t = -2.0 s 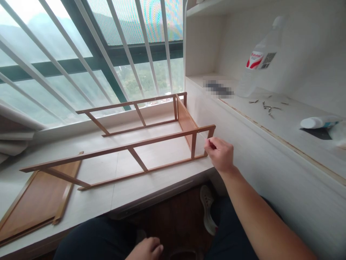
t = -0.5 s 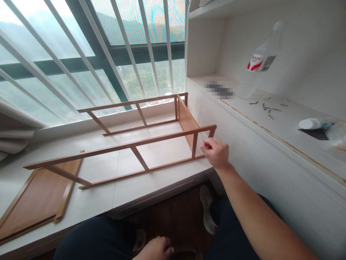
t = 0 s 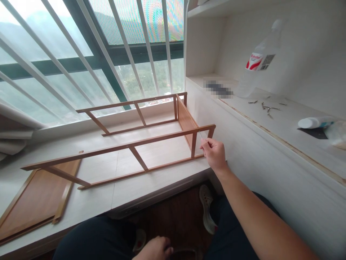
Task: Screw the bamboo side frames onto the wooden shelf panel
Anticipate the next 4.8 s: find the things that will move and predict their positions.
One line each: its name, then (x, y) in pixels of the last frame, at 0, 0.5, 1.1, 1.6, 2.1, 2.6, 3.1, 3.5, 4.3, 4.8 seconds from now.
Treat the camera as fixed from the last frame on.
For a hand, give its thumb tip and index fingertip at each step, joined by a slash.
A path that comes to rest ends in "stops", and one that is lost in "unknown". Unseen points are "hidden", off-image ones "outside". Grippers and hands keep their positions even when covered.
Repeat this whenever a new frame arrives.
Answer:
small metal hex key: (201, 136) (202, 135) (201, 136) (190, 150) (189, 150) (204, 137) (203, 137) stops
left hand: (171, 249)/(170, 256) (171, 249)/(170, 254) (175, 249)/(171, 256) (175, 248)/(171, 256) (173, 249)/(173, 254) (175, 252)/(175, 255) stops
right hand: (202, 140)/(203, 151) (204, 138)/(206, 146) (202, 140)/(202, 152) (193, 153)/(198, 160) (193, 152)/(198, 159) (206, 141)/(208, 150) (204, 140)/(208, 150) (204, 140)/(208, 150) (202, 139)/(205, 150) (203, 137)/(203, 146)

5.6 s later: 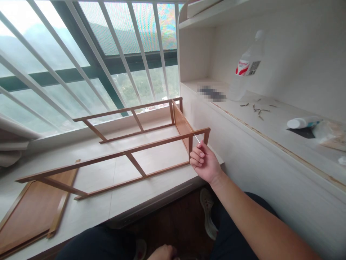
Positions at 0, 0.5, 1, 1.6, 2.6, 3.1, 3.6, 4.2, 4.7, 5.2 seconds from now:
small metal hex key: (197, 139) (197, 139) (189, 151) (189, 153) (198, 139) stops
right hand: (200, 141)/(201, 148) (200, 141)/(202, 148) (188, 152)/(194, 163) (192, 155)/(196, 162) (200, 143)/(204, 153) (199, 144)/(203, 152) (198, 143)/(202, 152) (199, 141)/(200, 152) (200, 140)/(203, 148) (200, 139)/(200, 147)

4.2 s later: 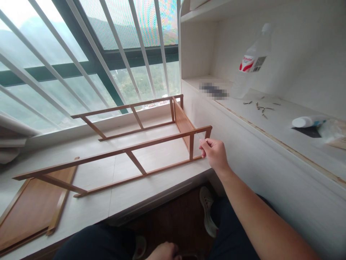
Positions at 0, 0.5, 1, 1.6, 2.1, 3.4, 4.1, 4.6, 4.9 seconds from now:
small metal hex key: (198, 137) (199, 136) (198, 136) (197, 140) (194, 144) (199, 136) stops
right hand: (200, 139)/(201, 151) (201, 138)/(204, 147) (201, 137)/(202, 145) (195, 144)/(199, 155) (197, 148)/(199, 154) (201, 140)/(204, 150) (200, 140)/(203, 151) (199, 138)/(199, 149) (200, 137)/(202, 146)

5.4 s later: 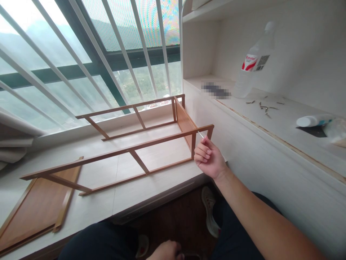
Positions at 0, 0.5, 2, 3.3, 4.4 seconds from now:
small metal hex key: (201, 135) (194, 141) (201, 136) stops
right hand: (203, 136)/(204, 144) (195, 145)/(198, 155) (203, 141)/(203, 147) (201, 136)/(205, 146) (201, 137)/(206, 146)

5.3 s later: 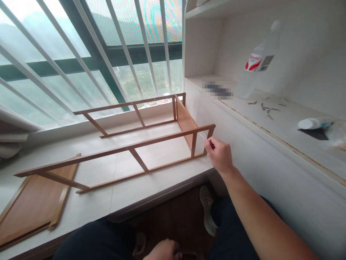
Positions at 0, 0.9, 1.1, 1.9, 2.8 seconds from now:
small metal hex key: (203, 136) (202, 135) (201, 134) (203, 134) (186, 152)
right hand: (205, 140)/(209, 150) (203, 138)/(207, 149) (200, 137)/(202, 149) (206, 134)/(207, 146) (187, 156)/(194, 165)

